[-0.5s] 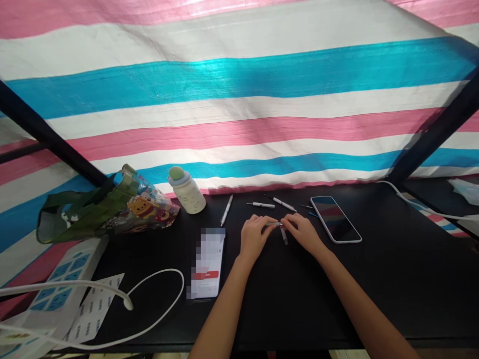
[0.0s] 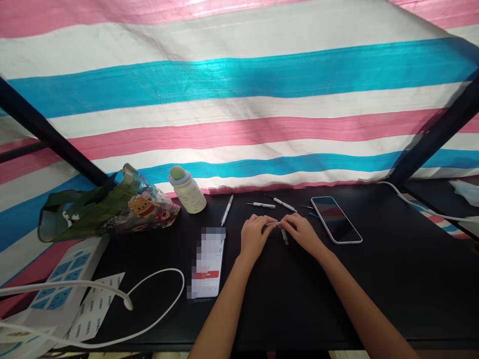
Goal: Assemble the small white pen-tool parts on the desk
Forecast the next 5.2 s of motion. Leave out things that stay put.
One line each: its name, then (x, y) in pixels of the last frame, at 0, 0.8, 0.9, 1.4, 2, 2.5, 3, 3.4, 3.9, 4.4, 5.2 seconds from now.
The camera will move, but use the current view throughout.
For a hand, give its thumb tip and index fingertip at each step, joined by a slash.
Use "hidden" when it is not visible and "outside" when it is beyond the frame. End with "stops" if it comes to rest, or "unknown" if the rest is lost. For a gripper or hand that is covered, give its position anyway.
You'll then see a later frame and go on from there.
short white pen part with grey grip: (284, 235) (284, 235) (284, 235) (284, 235) (284, 235) (284, 235) (284, 235) (284, 235) (284, 235) (284, 235) (280, 223)
short white pen part with grey grip: (274, 224) (272, 221) (273, 222) (275, 224) (274, 222) (274, 222) (274, 222) (274, 221) (273, 221) (275, 224) (277, 237)
right hand: (281, 223)/(281, 229) (282, 223)/(281, 222) (281, 224)/(280, 222) (283, 220)/(281, 228) (280, 224)/(280, 223) (281, 223)/(280, 226) (282, 222)/(280, 226) (282, 229)/(278, 223) (282, 229)/(278, 223) (283, 228)/(279, 221) (282, 222)/(281, 217)

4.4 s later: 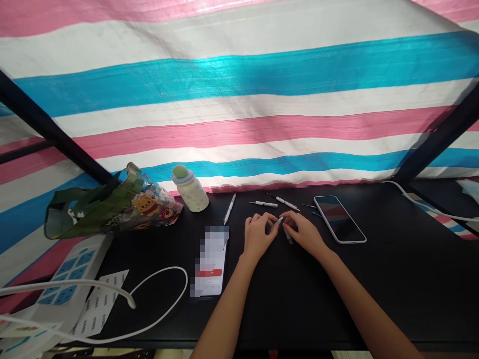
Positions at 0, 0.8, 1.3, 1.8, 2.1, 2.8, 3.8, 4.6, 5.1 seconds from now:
short white pen part with grey grip: (288, 235) (284, 221) (278, 222) stops
short white pen part with grey grip: (278, 223) (280, 235) stops

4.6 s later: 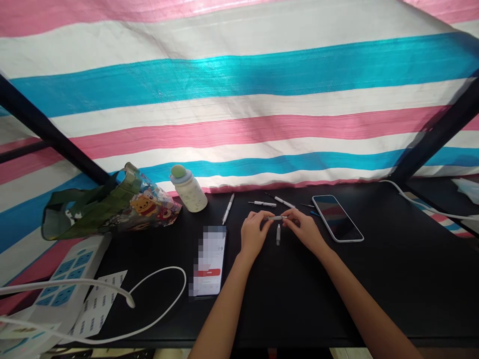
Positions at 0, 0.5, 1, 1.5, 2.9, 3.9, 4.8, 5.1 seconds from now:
short white pen part with grey grip: (275, 218) (276, 220) (276, 219) (279, 220) (288, 223) (286, 235) stops
short white pen part with grey grip: (278, 234) (278, 234) (278, 234) (278, 234) (278, 234) (276, 222) stops
left hand: (271, 221)/(274, 218) (273, 222)/(276, 219) (272, 221)/(275, 218) (274, 222)/(277, 219) (287, 238)/(278, 228) (276, 224)/(274, 223) stops
right hand: (284, 220)/(282, 218) (285, 218)/(284, 227) (285, 220)/(285, 223) (287, 217)/(288, 227) (291, 211)/(293, 220) (284, 218)/(283, 227) (285, 218)/(284, 223) (283, 222)/(282, 221)

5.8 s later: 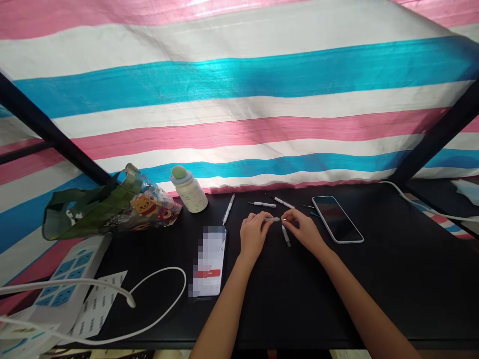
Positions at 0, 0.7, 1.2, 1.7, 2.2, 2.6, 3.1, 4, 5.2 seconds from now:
short white pen part with grey grip: (286, 235) (286, 235) (286, 235) (286, 235) (286, 235) (286, 235) (286, 235) (281, 225) (276, 222)
short white pen part with grey grip: (272, 219) (274, 221) (274, 220) (276, 222) (276, 221) (274, 220) (276, 225) (285, 241) (285, 241)
left hand: (272, 222)/(273, 219) (274, 223)/(275, 221) (274, 223)/(275, 220) (276, 224)/(277, 222) (275, 224)/(275, 220) (273, 223)/(274, 220) (275, 227)/(275, 226) (279, 229)/(279, 228) (273, 222)/(272, 225)

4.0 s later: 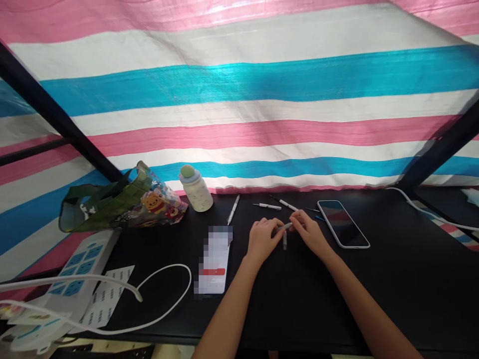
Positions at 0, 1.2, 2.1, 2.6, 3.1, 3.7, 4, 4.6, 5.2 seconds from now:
left hand: (284, 230)/(284, 229) (278, 223)/(277, 226) (274, 220)/(273, 235) (273, 219)/(274, 235) (273, 219)/(273, 236) (274, 220)/(274, 236) (274, 220)/(274, 236) (281, 225)/(280, 231) (280, 226)/(281, 223)
right hand: (291, 220)/(292, 222) (289, 225)/(286, 224) (287, 227)/(286, 227) (286, 226)/(285, 226) (287, 224)/(286, 224) (288, 222)/(289, 233) (288, 223)/(288, 236) (292, 219)/(293, 231) (291, 220)/(293, 231)

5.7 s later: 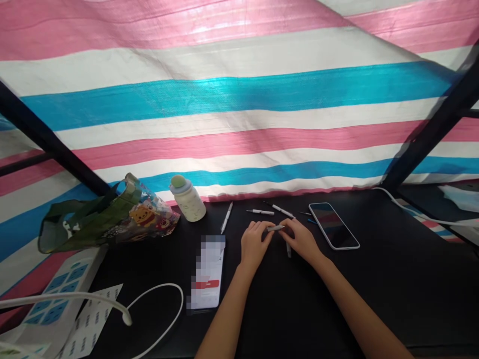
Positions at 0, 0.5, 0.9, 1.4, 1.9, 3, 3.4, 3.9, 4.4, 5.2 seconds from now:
short white pen part with grey grip: (275, 228) (277, 230) (277, 230) (272, 232) (270, 243) (284, 242) stops
short white pen part with grey grip: (288, 247) (288, 247) (288, 247) (288, 247) (285, 241) (274, 228) (275, 229) (276, 228) (276, 227) (273, 227)
left hand: (272, 233)/(275, 227) (274, 234)/(278, 231) (273, 234)/(277, 230) (272, 237)/(275, 229) (275, 243)/(275, 244) (276, 229)/(278, 228) (274, 229)/(275, 230) (276, 231)/(279, 227) (275, 229)/(278, 227) (274, 229)/(275, 229)

